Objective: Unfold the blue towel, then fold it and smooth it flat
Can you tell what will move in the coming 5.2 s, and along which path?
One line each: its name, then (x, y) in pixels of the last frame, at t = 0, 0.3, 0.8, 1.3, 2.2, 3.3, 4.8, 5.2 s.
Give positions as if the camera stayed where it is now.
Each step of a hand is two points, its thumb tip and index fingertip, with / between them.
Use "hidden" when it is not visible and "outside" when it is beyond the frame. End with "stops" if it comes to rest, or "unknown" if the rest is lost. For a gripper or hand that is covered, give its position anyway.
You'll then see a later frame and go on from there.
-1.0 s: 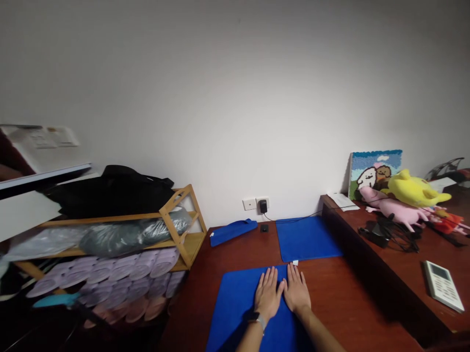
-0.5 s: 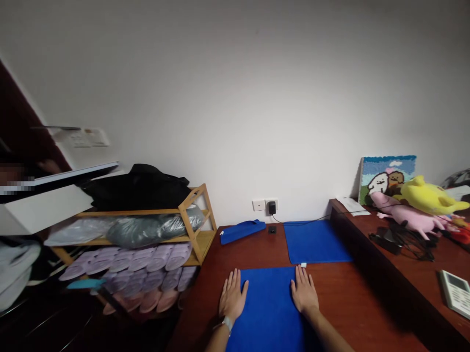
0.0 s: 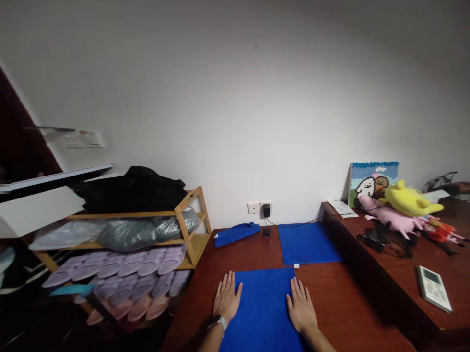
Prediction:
left hand: (240, 283)/(232, 272) (261, 287)/(256, 272) (250, 314)/(240, 297) (239, 319)/(228, 302) (247, 334)/(240, 313) (297, 345)/(294, 318) (288, 318)/(287, 300) (289, 319)/(292, 303)
right hand: (287, 295)/(292, 280) (287, 294)/(291, 280) (287, 296)/(291, 280) (289, 322)/(293, 300) (292, 335)/(296, 311) outside/(292, 329) (291, 317)/(292, 299) outside

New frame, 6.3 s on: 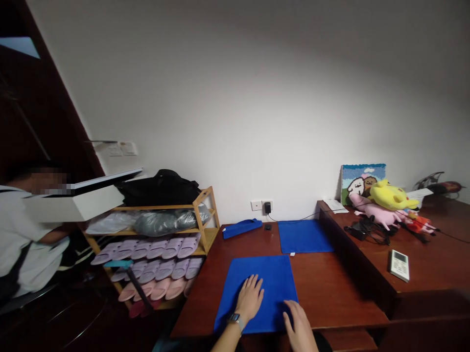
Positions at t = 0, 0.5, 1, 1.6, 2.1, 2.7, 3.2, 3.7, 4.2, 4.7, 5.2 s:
left hand: (265, 289)/(265, 279) (256, 293)/(258, 279) (257, 292)/(257, 281) (254, 267)/(251, 258) (241, 268)/(238, 259) (275, 276)/(275, 263) (244, 288)/(237, 275) (245, 287)/(238, 275) (274, 294)/(269, 279) (237, 295)/(230, 282) (284, 296)/(281, 280)
right hand: (284, 311)/(282, 302) (279, 270)/(283, 260) unknown

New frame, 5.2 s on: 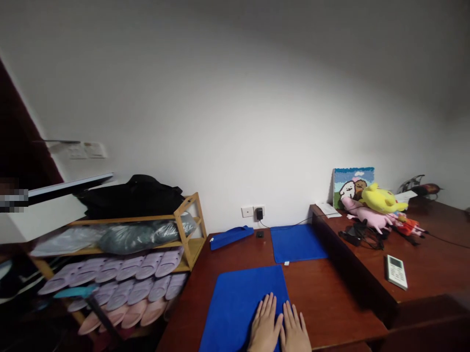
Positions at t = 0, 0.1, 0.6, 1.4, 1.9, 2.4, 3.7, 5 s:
blue towel: (297, 242) (297, 242) (297, 242) (297, 242) (297, 242) (297, 242) (297, 242) (311, 281)
left hand: (280, 318)/(276, 298) (271, 319)/(266, 300) (225, 324)/(217, 307) (277, 283)/(275, 270) (230, 290)/(223, 279) (236, 287)/(227, 277) (216, 310)/(211, 295) (200, 327)/(203, 309)
right hand: (278, 326)/(281, 308) (278, 326)/(282, 308) (276, 298)/(279, 282) (275, 282)/(276, 270) (275, 280)/(278, 269) (274, 280)/(277, 269) (269, 310)/(272, 294) (307, 324)/(307, 306)

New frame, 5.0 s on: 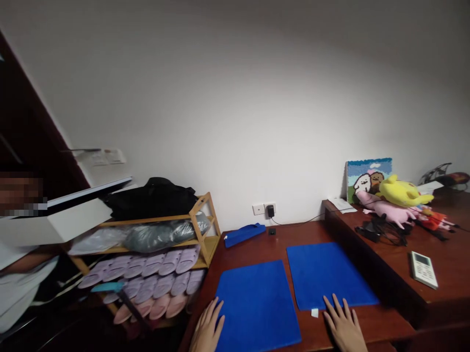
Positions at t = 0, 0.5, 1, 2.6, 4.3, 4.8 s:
blue towel: (255, 302) (255, 302) (247, 331) (325, 278) (316, 251) (322, 254)
blue towel: (328, 275) (341, 300) (341, 300) (341, 300) hidden hidden
right hand: (324, 317)/(323, 299) outside/(282, 334) (302, 329)/(294, 323) (372, 300)/(369, 294) (316, 268)/(318, 259) (263, 257)/(259, 250)

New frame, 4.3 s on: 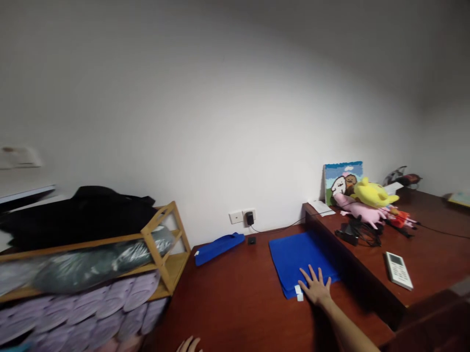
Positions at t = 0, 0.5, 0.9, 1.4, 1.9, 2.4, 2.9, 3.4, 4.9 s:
blue towel: (219, 247) (219, 247) (212, 263) (251, 339) outside outside outside outside hidden
right hand: (300, 280)/(302, 269) (242, 275)/(238, 267) (200, 289)/(201, 273) outside outside/(288, 348) outside outside outside (307, 278)/(307, 271)

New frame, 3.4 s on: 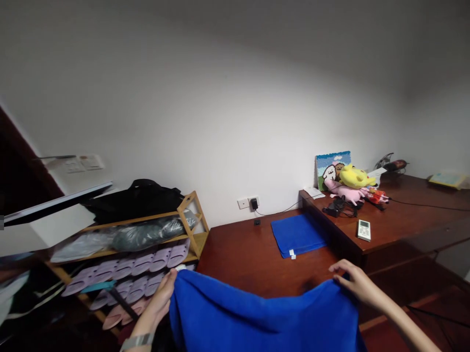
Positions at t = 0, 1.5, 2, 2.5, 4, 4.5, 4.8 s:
blue towel: (298, 235) (296, 231) (291, 224) stops
blue towel: (264, 321) hidden (253, 277) (259, 280) (260, 275) stops
right hand: (332, 277)/(330, 273) (297, 244)/(298, 240) (288, 231)/(290, 227) (302, 257)/(304, 258) (300, 251)/(301, 243) (277, 255)/(279, 246) (274, 254)/(276, 245)

